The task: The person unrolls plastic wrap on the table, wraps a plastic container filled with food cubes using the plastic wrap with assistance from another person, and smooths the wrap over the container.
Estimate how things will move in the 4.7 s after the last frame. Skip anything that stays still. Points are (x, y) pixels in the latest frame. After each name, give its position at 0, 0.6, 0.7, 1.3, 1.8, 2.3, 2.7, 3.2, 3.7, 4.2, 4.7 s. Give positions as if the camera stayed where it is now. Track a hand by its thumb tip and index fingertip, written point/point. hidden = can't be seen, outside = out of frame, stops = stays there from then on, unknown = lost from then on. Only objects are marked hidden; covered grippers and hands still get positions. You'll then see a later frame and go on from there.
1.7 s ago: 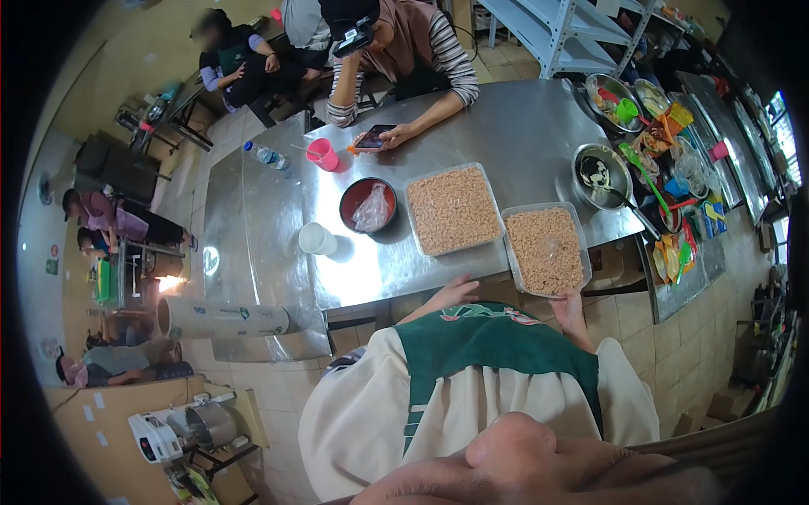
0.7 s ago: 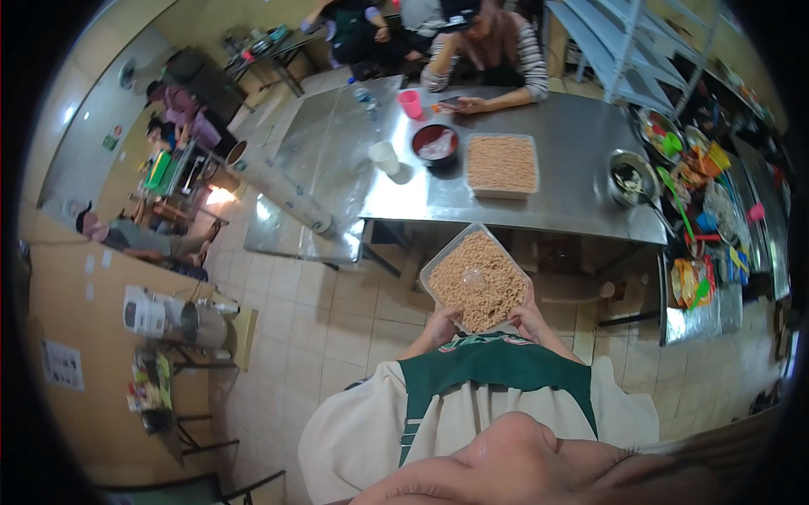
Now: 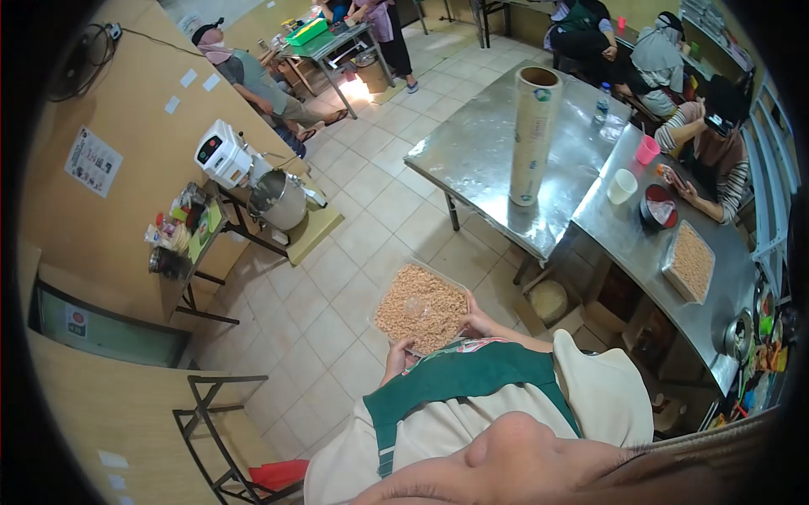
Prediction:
clear plastic container of food cubes: (421, 308) (413, 187) (424, 168) (507, 149) (525, 154) (524, 147) (523, 138) stops
roll of plastic wrap: (532, 136) (532, 136) (532, 136) (532, 136) (532, 136) (532, 136) (532, 136) (532, 136) (531, 136) (444, 134) (451, 140)
left hand: (413, 340)/(411, 331) (397, 201)/(390, 195) (405, 177)/(399, 174) (362, 109)/(368, 118) (363, 124)/(364, 129) (412, 113)/(412, 116) (464, 96)/(465, 98) (487, 100)/(486, 102) (496, 69)/(494, 70) (477, 96)/(477, 103) (503, 101)/(496, 112)
right hand: (461, 326)/(465, 292) (440, 204)/(450, 182) (448, 186)/(458, 168) (499, 153)/(521, 158) (491, 153)/(503, 168) (487, 132)/(496, 149) (495, 127)/(509, 130) (524, 108)/(535, 109) (526, 82)/(526, 88) (418, 85)/(416, 95) (414, 120)/(416, 130)

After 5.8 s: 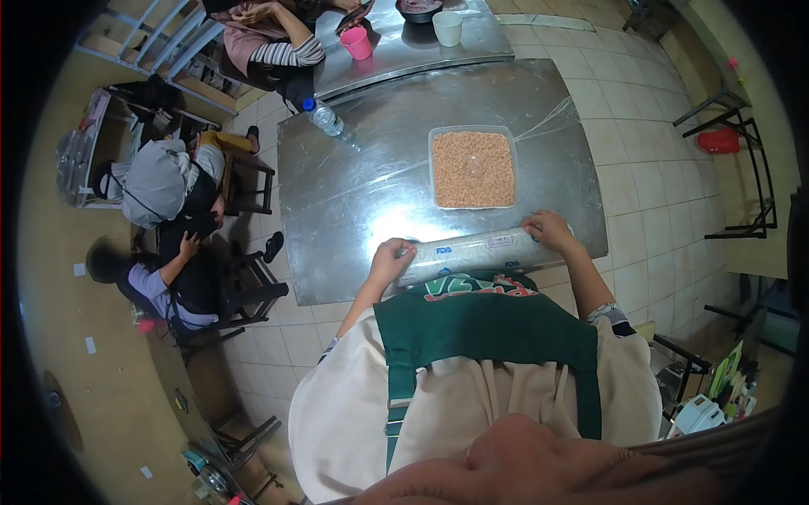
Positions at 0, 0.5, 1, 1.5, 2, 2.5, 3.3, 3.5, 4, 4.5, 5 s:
roll of plastic wrap: (478, 254) (481, 252) (483, 257) (485, 257) (479, 258) (478, 258) (476, 256) (475, 255) (474, 253) (477, 253) (494, 251)
left hand: (413, 253)/(410, 251) (464, 249)/(460, 237) (519, 262)/(513, 258) (490, 265)/(494, 251) (491, 274)/(488, 263) (468, 270)/(457, 259) (436, 267)/(435, 259) (426, 268)/(426, 258) (411, 263)/(408, 255) (399, 262)/(394, 263) (399, 264)/(398, 266)
right hand: (529, 229)/(529, 227) (529, 225)/(528, 225) (541, 247)/(538, 245) (543, 265)/(540, 263) (543, 245)/(539, 245) (541, 242)/(537, 243) (541, 245)/(536, 244) (540, 244)/(537, 243) (541, 241)/(538, 241) (552, 239)/(550, 237) (583, 220)/(580, 222)

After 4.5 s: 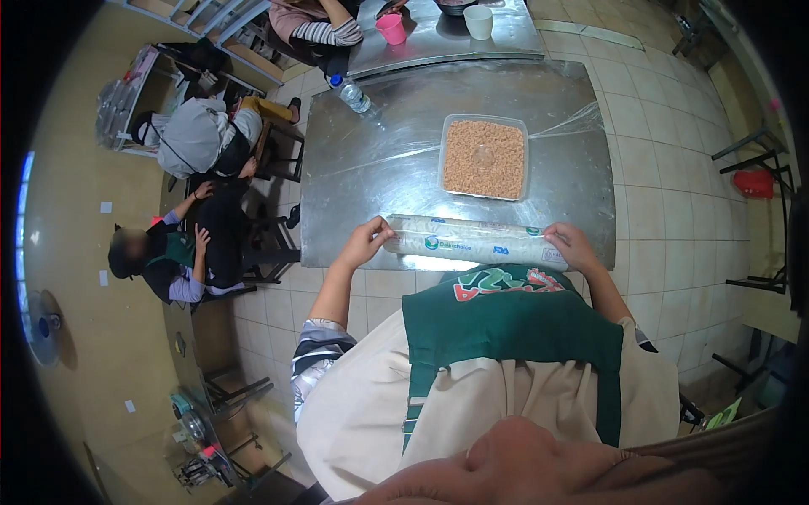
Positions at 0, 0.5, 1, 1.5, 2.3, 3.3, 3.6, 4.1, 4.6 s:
roll of plastic wrap: (475, 241) (488, 239) (494, 235) (495, 238) (458, 195) (484, 231) stops
left hand: (392, 234)/(388, 234) (387, 232)/(386, 235) (353, 223)/(352, 227) (313, 207)/(311, 210) (385, 77)/(384, 71) (437, 125)/(440, 118) (436, 144)/(440, 138) (437, 146)/(443, 150) (440, 145)/(445, 153)
right hand: (549, 238)/(548, 235) (580, 219)/(577, 221) (615, 233)/(612, 234) (655, 235)/(652, 237) (595, 56)/(592, 58) (540, 127)/(541, 126) (538, 152)/(536, 150) (539, 170)/(531, 174) (534, 155)/(535, 170)

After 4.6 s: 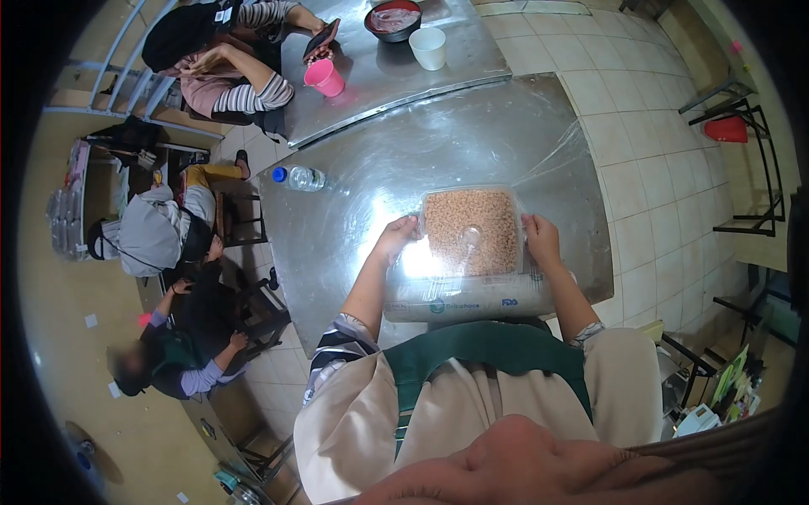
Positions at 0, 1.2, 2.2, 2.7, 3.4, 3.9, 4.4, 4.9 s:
left hand: (417, 219)/(423, 222) (413, 220)/(419, 224) (413, 221)/(414, 217) (423, 206)/(410, 196) (396, 287)/(389, 265) (399, 303)/(398, 304) (395, 293)/(391, 303) (405, 239)/(414, 250)
right hand: (524, 216)/(526, 228) (532, 222)/(534, 226) (522, 220)/(520, 216) (503, 206)/(514, 189) (567, 267)/(561, 267) (566, 286)/(565, 281) (559, 301)/(566, 284) (533, 251)/(530, 253)

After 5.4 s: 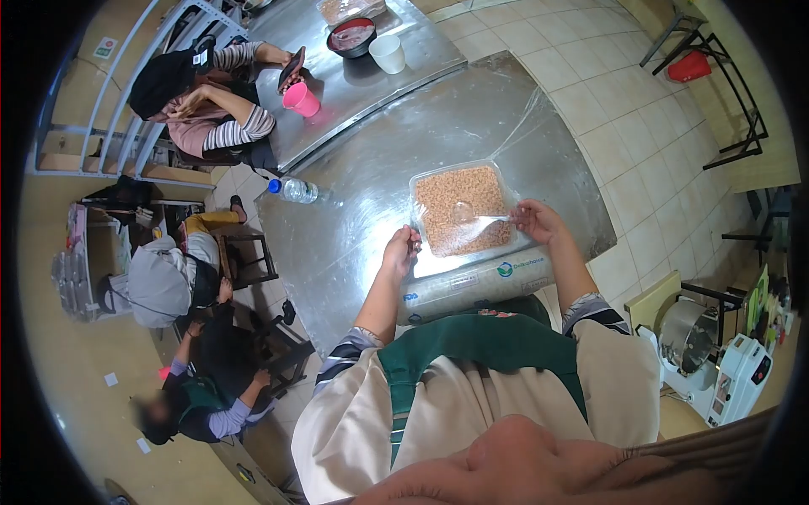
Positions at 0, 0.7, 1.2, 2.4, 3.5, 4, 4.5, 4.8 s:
clear plastic container of food cubes: (461, 208) (461, 208) (461, 208) (460, 209) (461, 209) (461, 207) (455, 199) (452, 195)
left hand: (407, 226)/(415, 233) (407, 214)/(413, 221) (404, 217)/(412, 223) (414, 195)/(418, 189) (399, 288)/(379, 280) (498, 263)/(509, 237) unknown
right hand: (522, 198)/(518, 206) (518, 189)/(517, 192) (518, 191)/(516, 195) (491, 174)/(495, 160) (557, 251)/(562, 240) (550, 242)/(555, 242) (554, 256)/(559, 249) (542, 251)/(547, 239)

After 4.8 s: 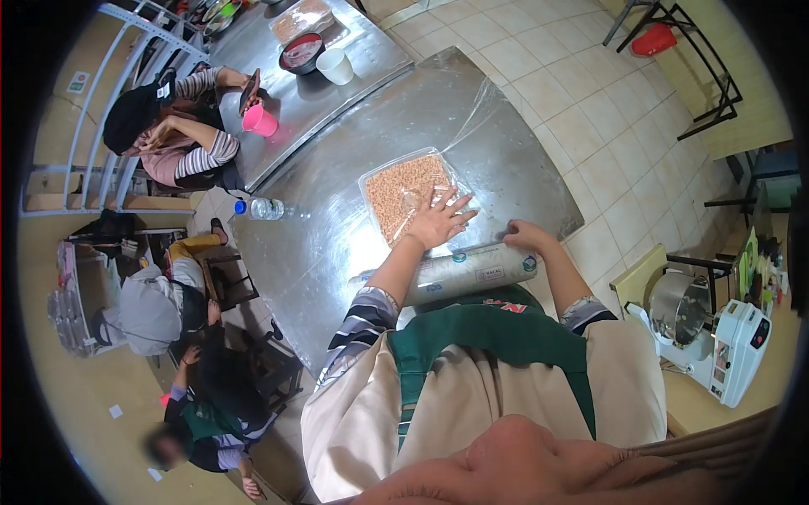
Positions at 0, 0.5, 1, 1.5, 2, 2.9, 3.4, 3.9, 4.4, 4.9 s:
right hand: (505, 241)/(510, 227) (516, 257)/(516, 254) (525, 255)/(519, 257) (521, 262)/(516, 260) (522, 260)/(521, 260) (524, 239)/(527, 238) (525, 261)/(514, 266) (527, 274)/(513, 276) (530, 291)/(517, 293) (535, 294)/(523, 293)

